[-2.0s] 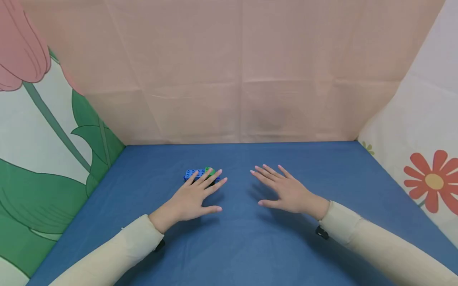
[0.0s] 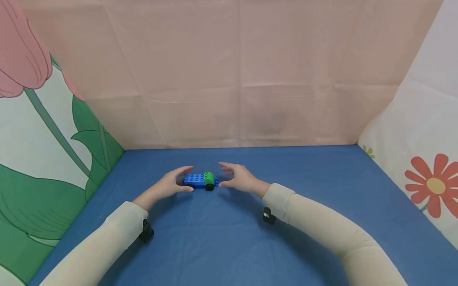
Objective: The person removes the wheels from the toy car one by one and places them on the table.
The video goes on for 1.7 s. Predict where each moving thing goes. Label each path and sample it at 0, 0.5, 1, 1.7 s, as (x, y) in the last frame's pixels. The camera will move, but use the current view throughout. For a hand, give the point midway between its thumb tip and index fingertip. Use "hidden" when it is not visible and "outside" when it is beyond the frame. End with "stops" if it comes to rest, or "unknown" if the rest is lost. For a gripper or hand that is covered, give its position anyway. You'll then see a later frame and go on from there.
blue and green toy car: (201, 180) (201, 180) (202, 180) (213, 172)
black toy wheel: (210, 188) (210, 187) (212, 187) (225, 178)
black toy wheel: (190, 188) (190, 189) (192, 189) (204, 182)
left hand: (190, 178) (189, 179) (191, 178) (202, 172)

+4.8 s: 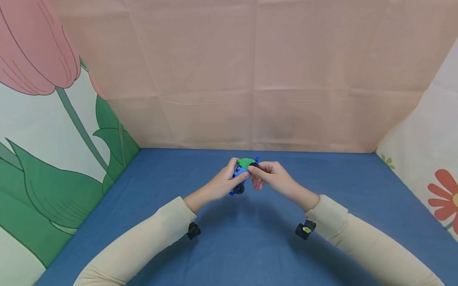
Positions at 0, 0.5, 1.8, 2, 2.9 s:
black toy wheel: (254, 167) (252, 169) (254, 168) (255, 167) (264, 161)
right hand: (247, 176) (245, 178) (250, 170) (252, 168) (262, 159)

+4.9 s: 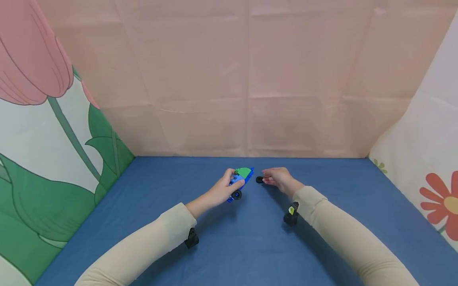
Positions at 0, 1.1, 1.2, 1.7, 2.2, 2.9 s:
blue and green toy car: (240, 180) (244, 173) (245, 173) (246, 175) (247, 175) (247, 171)
black toy wheel: (237, 195) (241, 188) (242, 188) (243, 188) (246, 188) (246, 184)
right hand: (260, 172) (241, 191) stops

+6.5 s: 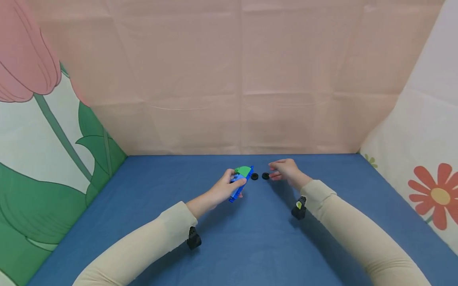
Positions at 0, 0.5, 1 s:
right hand: (267, 165) (254, 163) (246, 167)

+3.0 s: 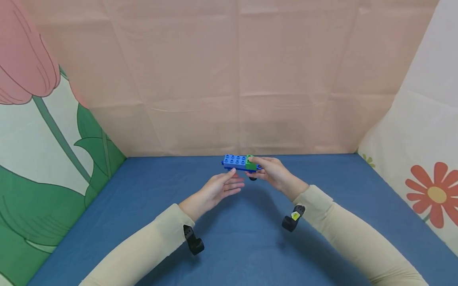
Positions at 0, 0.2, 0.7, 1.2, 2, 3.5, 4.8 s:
blue and green toy car: (241, 163) (239, 165) (233, 169) (230, 173) (233, 179) (230, 181) (229, 179)
black toy wheel: hidden hidden (230, 157) (236, 159) (244, 171) (243, 174) (242, 175)
black toy wheel: hidden hidden (245, 171) (239, 181) (235, 195) (228, 195) (227, 193)
left hand: (234, 172) (233, 167) (229, 163) (225, 164) (235, 178) (232, 181) (230, 177)
right hand: (247, 159) (245, 162) (237, 172) (240, 170) (239, 177) (235, 180) (237, 182)

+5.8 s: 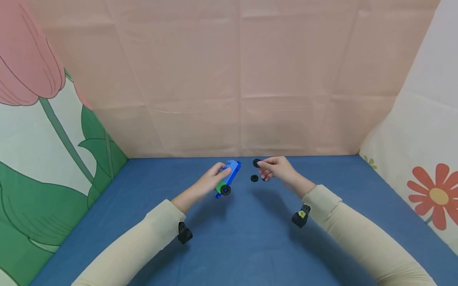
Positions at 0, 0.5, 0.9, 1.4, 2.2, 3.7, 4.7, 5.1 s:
blue and green toy car: (228, 177) (226, 178) (228, 178) (228, 180) (230, 181) (238, 178) (237, 177) (238, 175)
black toy wheel: (256, 163) (268, 167) (274, 171) (278, 176) stops
black toy wheel: (225, 190) (223, 191) (224, 191) (224, 193) (227, 194) (237, 191) stops
left hand: (227, 169) (226, 171) (228, 171) (230, 172) (232, 173) (237, 171) stops
right hand: (254, 165) (267, 167) (273, 169) (278, 173) (280, 172) (235, 194) stops

